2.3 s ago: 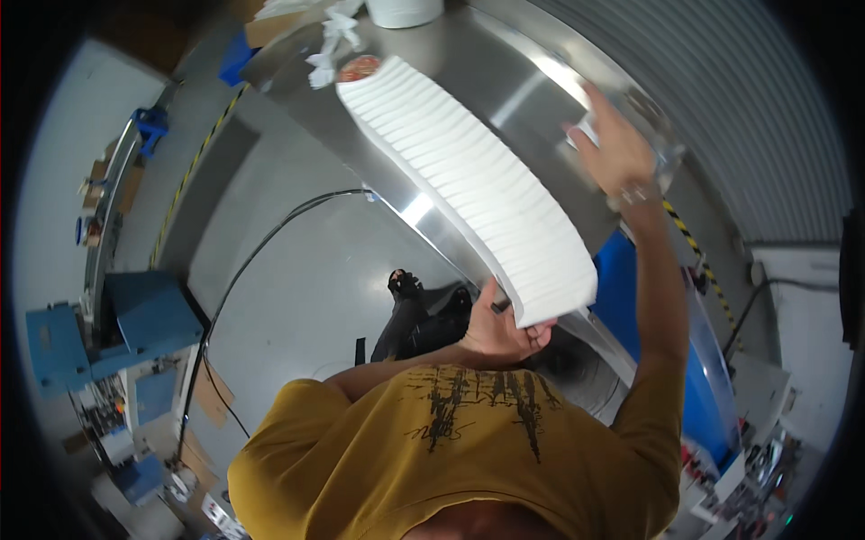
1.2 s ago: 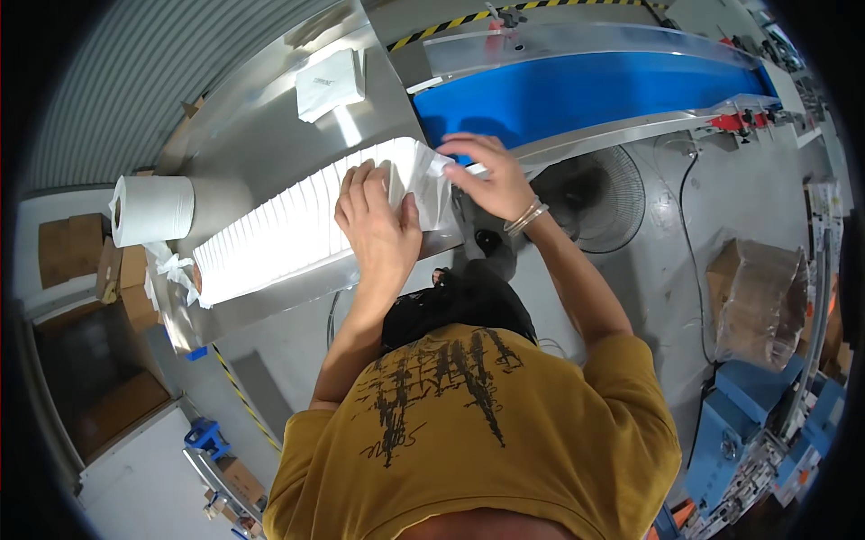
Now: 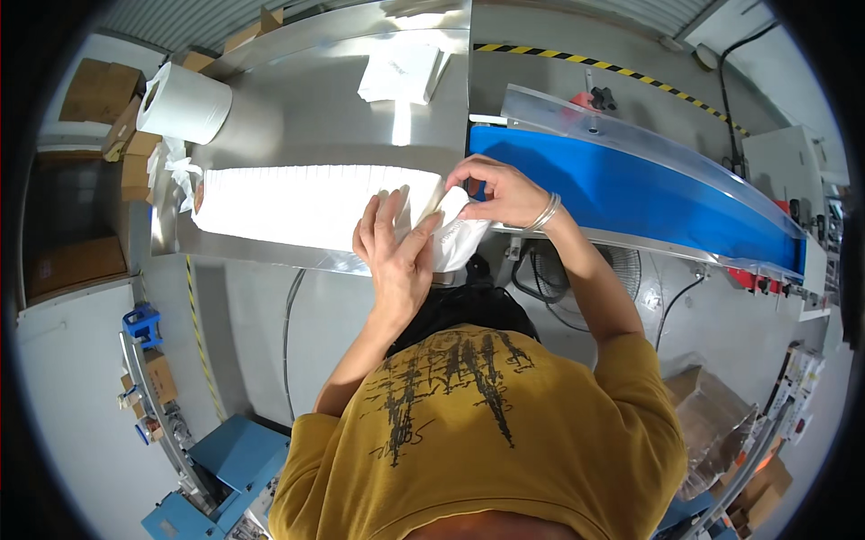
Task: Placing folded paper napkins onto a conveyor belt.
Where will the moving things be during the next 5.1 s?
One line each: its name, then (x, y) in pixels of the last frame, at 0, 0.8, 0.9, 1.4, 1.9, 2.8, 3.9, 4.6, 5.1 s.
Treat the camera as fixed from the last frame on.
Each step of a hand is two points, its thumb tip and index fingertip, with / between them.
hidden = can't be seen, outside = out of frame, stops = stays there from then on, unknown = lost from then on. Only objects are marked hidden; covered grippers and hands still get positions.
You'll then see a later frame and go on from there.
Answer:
folded white napkin bundle: (457, 232) (578, 171) (568, 169) (633, 194) (710, 221) (710, 221) hidden hidden hidden
folded white napkin bundle: hidden hidden hidden hidden (437, 218) (677, 202) (677, 202) hidden hidden
folded white napkin bundle: hidden hidden hidden hidden hidden (385, 247) (773, 268) stops
folded white napkin bundle: hidden hidden hidden hidden hidden hidden (580, 170) (696, 205) (696, 205)
folded white napkin bundle: hidden hidden hidden hidden hidden hidden hidden (561, 170) (659, 196)
left hand: (422, 242)/(434, 215) (409, 228)/(409, 198) (409, 228)/(406, 194) (415, 230)/(419, 198) (415, 237)/(426, 215) (409, 230)/(407, 208) (380, 224)/(381, 199) (368, 220)/(366, 196) (364, 220)/(357, 193)
right hand: (463, 216)/(450, 185) (617, 143)/(622, 137) (606, 144)/(609, 139) (587, 168)/(600, 148) (454, 213)/(445, 176) (450, 212)/(441, 184) (586, 156)/(610, 150) (574, 152)/(598, 153) (445, 197)/(442, 171)

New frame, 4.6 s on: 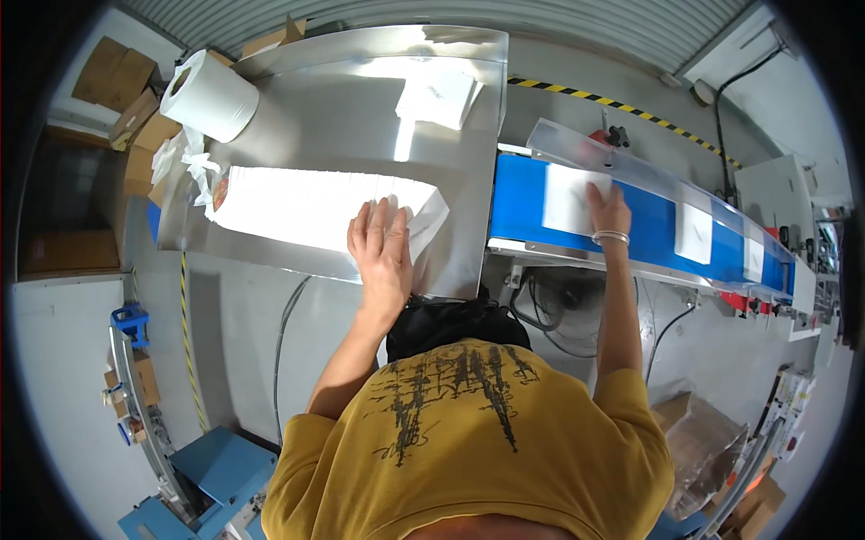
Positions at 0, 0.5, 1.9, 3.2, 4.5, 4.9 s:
folded white napkin bundle: (576, 200) (663, 224) (663, 224) hidden hidden hidden
folded white napkin bundle: hidden (451, 223) (726, 250) (726, 250) hidden hidden
folded white napkin bundle: hidden hidden (613, 208) (735, 249) hidden hidden
folded white napkin bundle: hidden hidden hidden (443, 201) (688, 231) (688, 231)
folded white napkin bundle: hidden hidden hidden hidden (322, 201) (511, 190)
left hand: (399, 234)/(402, 209) (396, 233)/(394, 206) (375, 230)/(380, 204) (356, 225)/(352, 198) (364, 233)/(364, 212) (338, 220)/(335, 197)
right hand: (586, 184)/(606, 186) (470, 219)/(467, 195) (636, 198)/(655, 185) (490, 189)/(496, 183) (427, 219)/(422, 170) (551, 182)/(556, 177)

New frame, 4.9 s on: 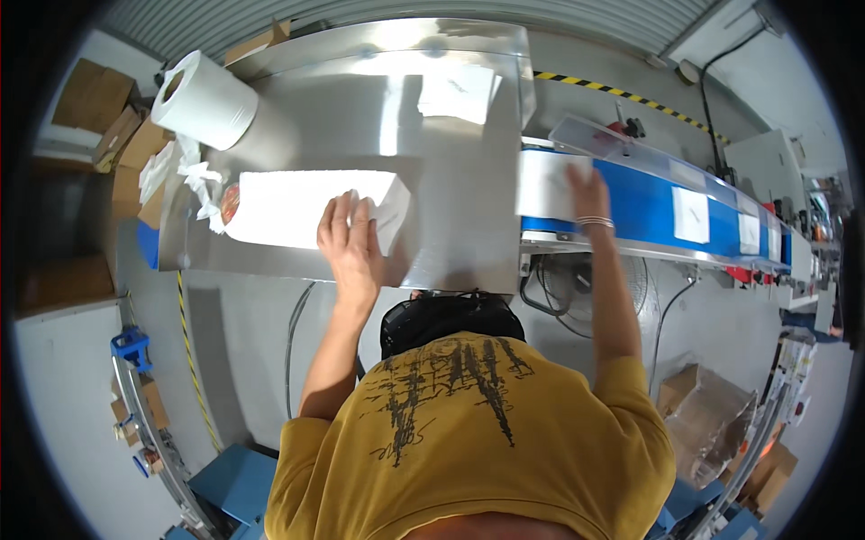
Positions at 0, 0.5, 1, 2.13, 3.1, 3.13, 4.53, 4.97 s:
folded white napkin bundle: (551, 185) (658, 203) (658, 203) (658, 203) hidden hidden hidden hidden
folded white napkin bundle: hidden (412, 209) (773, 245) (773, 245) (773, 245) (773, 245) hidden hidden
folded white napkin bundle: hidden hidden hidden (576, 176) (709, 220) stops
folded white napkin bundle: hidden hidden hidden hidden hidden hidden (336, 202) (465, 197)
left hand: (370, 223)/(367, 199) (382, 227)/(368, 198) (366, 227)/(370, 207) (346, 224)/(348, 199) (338, 221)/(335, 198) (338, 223)/(338, 200) (334, 229)/(339, 210) (330, 214)/(316, 195)
right hand: (573, 174)/(574, 168) (437, 205)/(429, 178) (529, 176)/(550, 145) (586, 164)/(611, 163) (564, 174)/(591, 153) (525, 178)/(544, 146) (371, 219)/(360, 185) (507, 193)/(504, 177)

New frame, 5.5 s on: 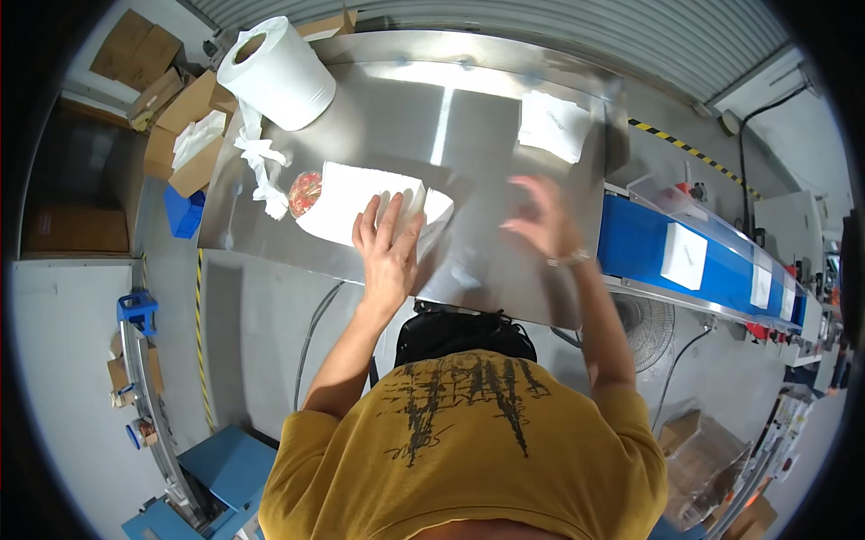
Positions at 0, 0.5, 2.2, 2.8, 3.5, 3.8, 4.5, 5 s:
long stack of white napkins: (362, 204) (362, 204) (362, 204) (362, 204) (474, 238) (468, 232) (456, 218) (453, 226)
folded white napkin bundle: (435, 209) (592, 227) (772, 284) (772, 284) hidden hidden hidden hidden
folded white napkin bundle: hidden hidden (627, 231) (711, 263) (711, 263) hidden hidden hidden
folded white napkin bundle: hidden hidden hidden (396, 210) (796, 306) stops
folded white napkin bundle: hidden hidden hidden hidden (666, 241) (796, 308) stops
folded white napkin bundle: hidden hidden hidden hidden hidden hidden (540, 252) (611, 236)
left hand: (410, 235)/(418, 217) (394, 227)/(392, 202) (374, 221)/(378, 195) (395, 230)/(386, 201) (480, 261)/(481, 218) (484, 261)/(492, 230) (481, 266)/(497, 250) (467, 250)/(474, 222)
right hand: (510, 229)/(516, 182) (606, 236)/(614, 220) (638, 218)/(654, 222) (428, 221)/(423, 190) (663, 226)/(685, 218) (535, 244)/(542, 204) (512, 263)/(507, 232) (621, 239)/(625, 221)

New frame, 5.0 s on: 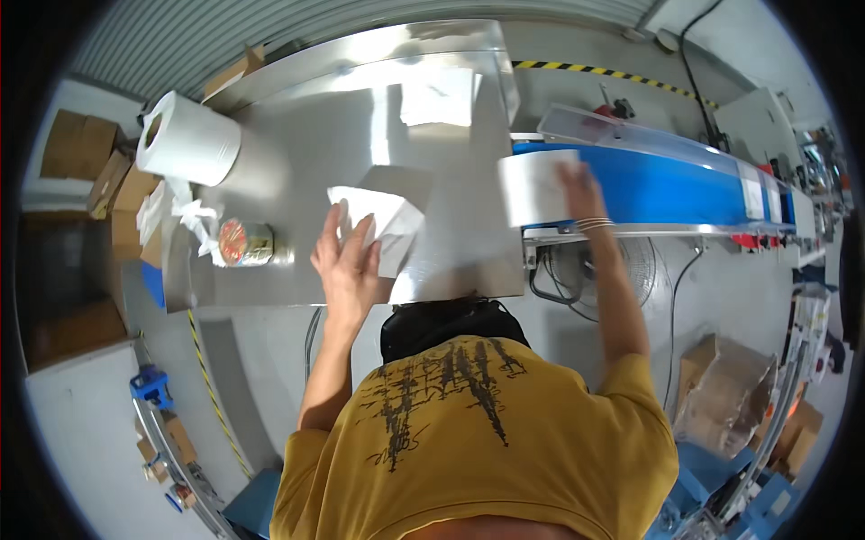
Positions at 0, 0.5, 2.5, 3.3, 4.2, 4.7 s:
long stack of white napkins: (378, 225) (368, 214) (371, 219) (430, 220) (545, 221) (683, 182)
folded white napkin bundle: (538, 186) (654, 186) (654, 186) hidden hidden hidden
folded white napkin bundle: hidden (381, 234) (746, 200) (746, 200) hidden hidden
folded white napkin bundle: hidden hidden (391, 221) (669, 183) (768, 196) (768, 196)
left hand: (375, 248)/(370, 220) (381, 250)/(387, 226) (375, 250)/(381, 226) (414, 218)/(417, 190) (552, 201)/(558, 177) (463, 231)/(460, 199)
right hand: (560, 186)/(559, 166) (425, 231)/(415, 197) (406, 235)/(393, 201) (631, 166)/(644, 154) (571, 211)/(559, 198) (711, 191)/(720, 186)

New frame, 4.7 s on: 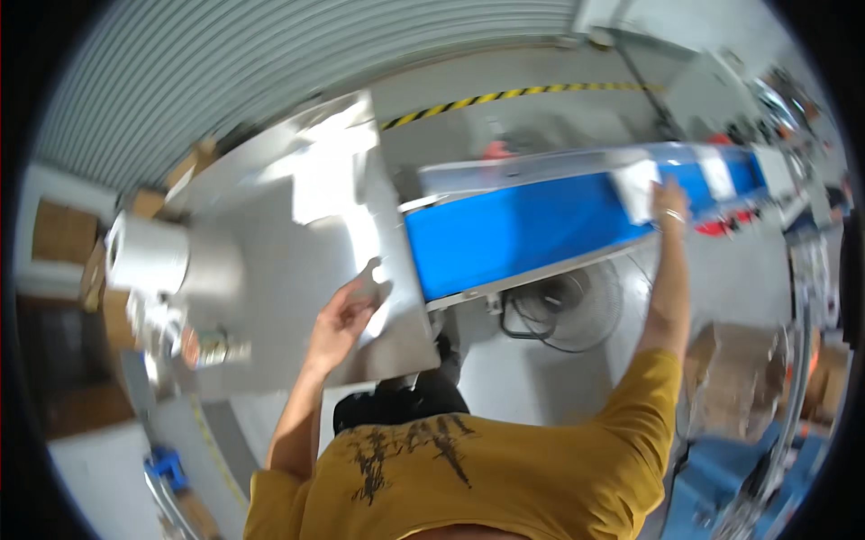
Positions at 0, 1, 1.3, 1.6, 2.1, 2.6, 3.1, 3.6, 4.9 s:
left hand: (375, 310)/(369, 279) (462, 366)/(472, 345) (474, 525)/(486, 528) outside outside outside outside outside outside
right hand: (667, 190)/(677, 181) (416, 449)/(427, 443) (415, 510)/(425, 509) outside outside outside outside outside outside

